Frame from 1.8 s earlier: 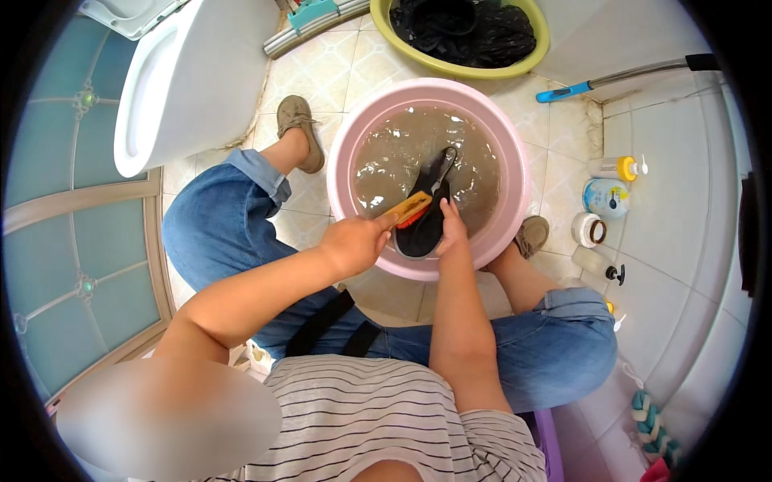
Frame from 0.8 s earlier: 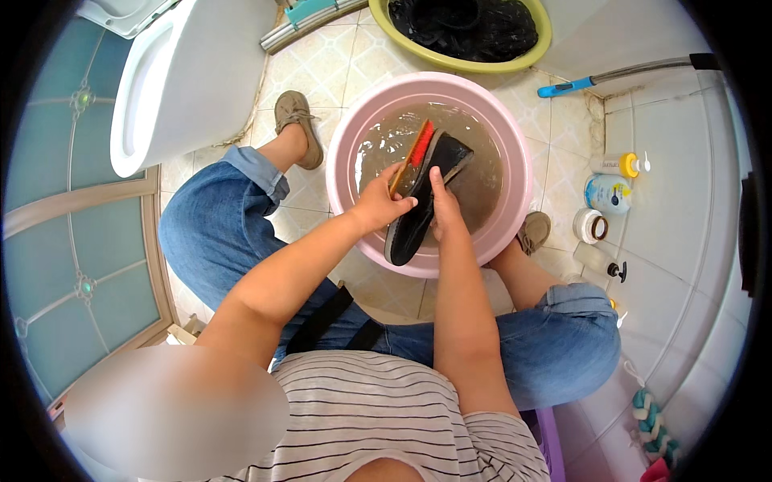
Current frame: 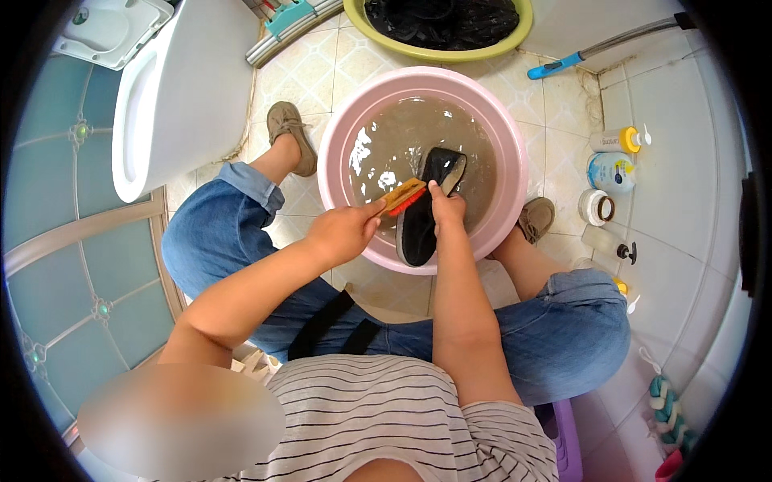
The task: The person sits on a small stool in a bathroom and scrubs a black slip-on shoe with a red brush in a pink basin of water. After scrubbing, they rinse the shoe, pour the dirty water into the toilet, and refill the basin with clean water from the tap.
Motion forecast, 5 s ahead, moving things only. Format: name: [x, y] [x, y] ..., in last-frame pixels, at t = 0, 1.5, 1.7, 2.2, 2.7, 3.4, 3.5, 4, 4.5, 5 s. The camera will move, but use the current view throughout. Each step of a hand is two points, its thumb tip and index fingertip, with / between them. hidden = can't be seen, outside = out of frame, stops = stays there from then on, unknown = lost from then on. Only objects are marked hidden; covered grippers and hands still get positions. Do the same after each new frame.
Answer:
black slip-on shoe: [426, 210] [422, 211] [421, 214] [417, 217] [416, 215] [416, 214] [418, 216] [419, 216] [414, 213] [410, 213]
wooden scrub brush with red bristles: [401, 199] [411, 184] [405, 164] [390, 174] [390, 165] [401, 180] [404, 194] [407, 191] [397, 172] [411, 182]
left hand: [373, 222]/[381, 205] [391, 207]/[398, 189] [391, 185]/[396, 167] [381, 189]/[386, 174] [380, 181]/[383, 163] [384, 205]/[387, 188] [385, 222]/[390, 205] [389, 218]/[393, 201] [385, 196]/[385, 180] [393, 197]/[395, 185]
right hand: [431, 182]/[434, 187] [428, 185]/[432, 191] [424, 188]/[427, 194] [419, 193]/[424, 199] [417, 190]/[421, 198] [420, 190]/[423, 195] [422, 189]/[422, 192] [423, 189]/[426, 194] [417, 187]/[423, 190] [419, 187]/[432, 189]

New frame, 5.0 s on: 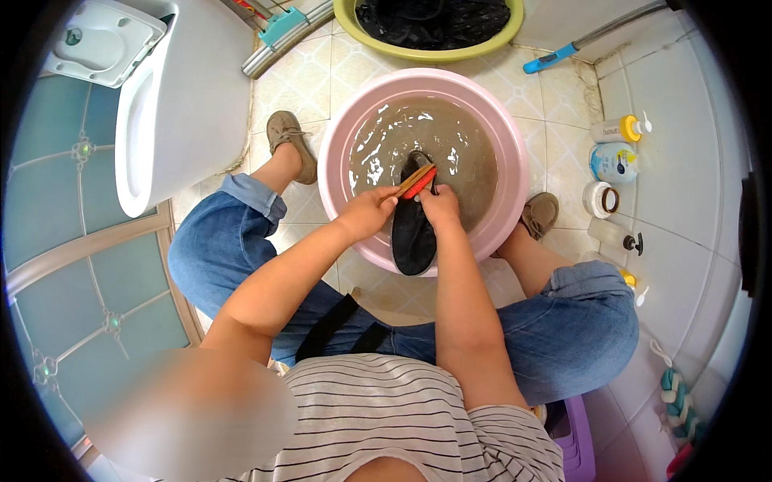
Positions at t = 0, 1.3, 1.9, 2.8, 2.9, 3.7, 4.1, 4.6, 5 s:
black slip-on shoe: [414, 214] [410, 215] [420, 219] [422, 219] [419, 220] [425, 223] [424, 220] [431, 220] [428, 228]
wooden scrub brush with red bristles: [413, 184] [404, 179] [413, 201] [413, 202] [410, 200] [419, 203] [421, 201] [409, 191] [396, 168]
left hand: [395, 200]/[397, 187] [397, 191]/[394, 182] [399, 211]/[401, 204] [400, 212]/[401, 203] [397, 215]/[399, 204] [403, 217]/[409, 218] [406, 213]/[411, 204] [391, 207]/[402, 192] [375, 174]/[391, 167]
right hand: [422, 189]/[436, 189] [425, 188]/[425, 185] [434, 194]/[437, 194] [435, 194]/[437, 192] [433, 194]/[435, 192] [453, 185]/[423, 189] [453, 179]/[419, 183] [448, 179]/[422, 186] [436, 183]/[414, 192]

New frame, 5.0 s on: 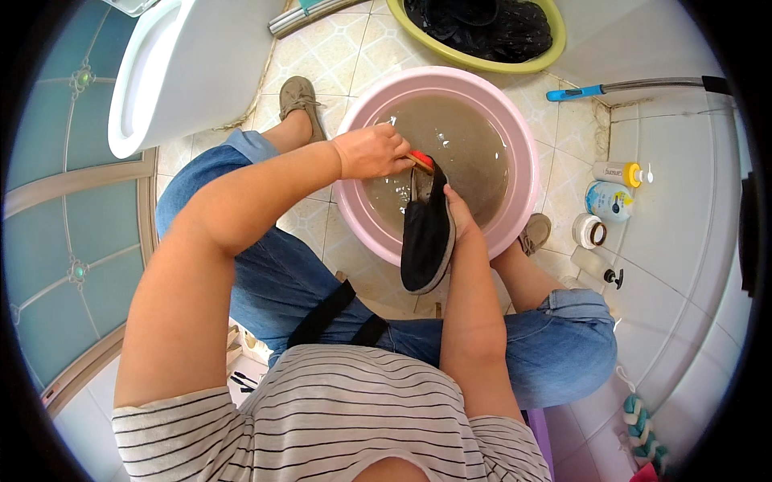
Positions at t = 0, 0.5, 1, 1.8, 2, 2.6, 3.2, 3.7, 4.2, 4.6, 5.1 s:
black slip-on shoe: [427, 225] [426, 231] [441, 242] [440, 239] [434, 239] [434, 239] [434, 236] [436, 241] [436, 241] [440, 232] [439, 234]
wooden scrub brush with red bristles: [415, 160] [398, 192] [398, 194] [398, 204] [402, 187] [395, 205] [398, 184] [402, 182] [409, 182] [408, 192] [407, 194]
left hand: [392, 162]/[410, 159] [372, 195]/[387, 188] [369, 200]/[389, 191] [375, 211]/[394, 200] [384, 191]/[397, 187] [375, 209]/[390, 207] [379, 191]/[389, 191] [383, 188]/[394, 187] [388, 186]/[408, 189] [383, 187]/[416, 181] [381, 192]/[408, 186]
right hand: [444, 183]/[420, 188] [442, 187]/[418, 194] [446, 196]/[429, 202] [448, 198]/[430, 203] [443, 201]/[428, 207] [444, 201]/[426, 210] [444, 196]/[427, 202] [444, 198]/[430, 204] [445, 199]/[432, 207] [450, 190]/[433, 197] [452, 191]/[433, 200]

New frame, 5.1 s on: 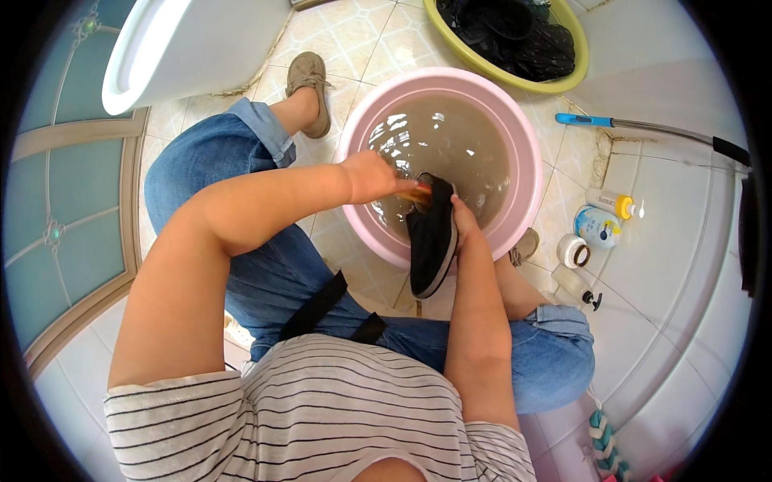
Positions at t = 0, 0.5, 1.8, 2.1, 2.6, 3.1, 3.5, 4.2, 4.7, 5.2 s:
black slip-on shoe: [432, 235] [425, 237] [425, 234] [423, 236] [426, 234] [424, 237] [427, 234] [433, 223] [439, 217] [423, 210]
wooden scrub brush with red bristles: [410, 192] [417, 181] [405, 181] [413, 182] [404, 180] [399, 189] [399, 188] [399, 167] [445, 159] [440, 152]
left hand: [385, 186]/[412, 184] [392, 180]/[418, 182] [386, 179]/[406, 176] [395, 178]/[418, 178] [383, 179]/[408, 173] [383, 186]/[406, 184] [378, 191]/[405, 180] [373, 177]/[393, 159] [426, 171]/[429, 155] [431, 166]/[428, 157]
right hand: [451, 195]/[431, 200] [445, 196]/[424, 203] [446, 198]/[424, 203] [443, 197]/[422, 205] [447, 194]/[424, 200] [444, 197]/[424, 204] [450, 193]/[428, 198] [459, 189]/[439, 197] [465, 180]/[450, 182] [448, 174]/[430, 173]

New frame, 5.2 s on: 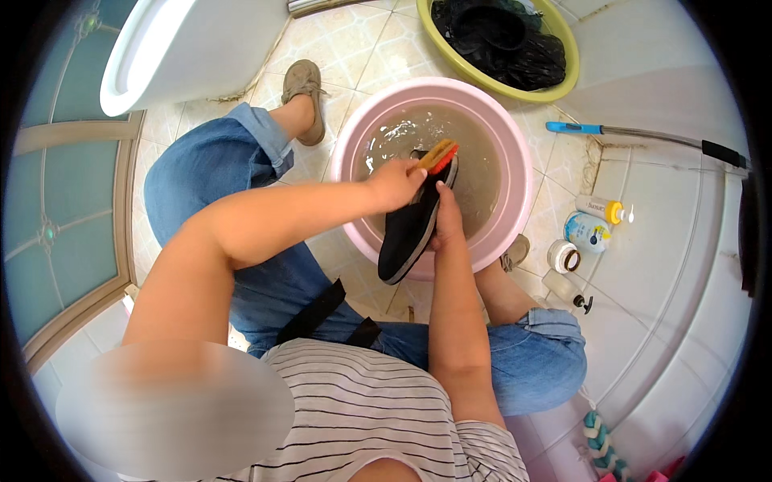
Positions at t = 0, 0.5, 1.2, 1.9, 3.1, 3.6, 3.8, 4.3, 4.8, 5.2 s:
black slip-on shoe: [415, 217] [420, 212] [418, 200] [415, 214] [408, 218] [401, 222] stops
wooden scrub brush with red bristles: [432, 160] [445, 164] [429, 130] [429, 163] [441, 164] [426, 177] [437, 175] [434, 174] stops
left hand: [423, 174]/[420, 165] [433, 181]/[424, 165] [418, 171]/[415, 167] [406, 184]/[403, 158] [425, 181]/[426, 163] [407, 195]/[410, 176] [419, 196]/[422, 178] [425, 184]/[427, 166] [430, 173]/[429, 157] [424, 181]/[422, 164]

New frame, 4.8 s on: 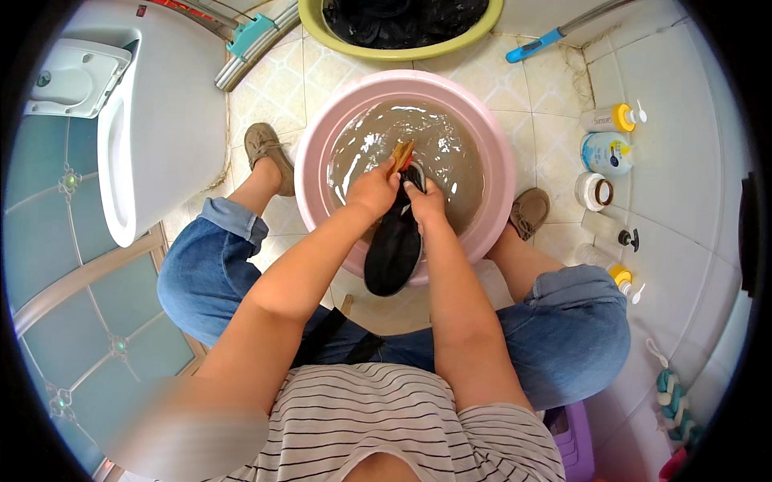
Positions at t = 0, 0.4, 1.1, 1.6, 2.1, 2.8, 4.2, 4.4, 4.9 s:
wooden scrub brush with red bristles: [398, 161] [400, 166] [402, 184] [402, 188] [405, 190] [406, 159] [401, 183] [404, 189] [397, 180]
left hand: [396, 174]/[393, 156] [395, 183]/[390, 166] [396, 207]/[391, 189] [396, 211]/[390, 193] [398, 215]/[393, 195] [403, 187]/[396, 169] [396, 208]/[391, 191] [395, 212]/[390, 195] [390, 201]/[384, 184]

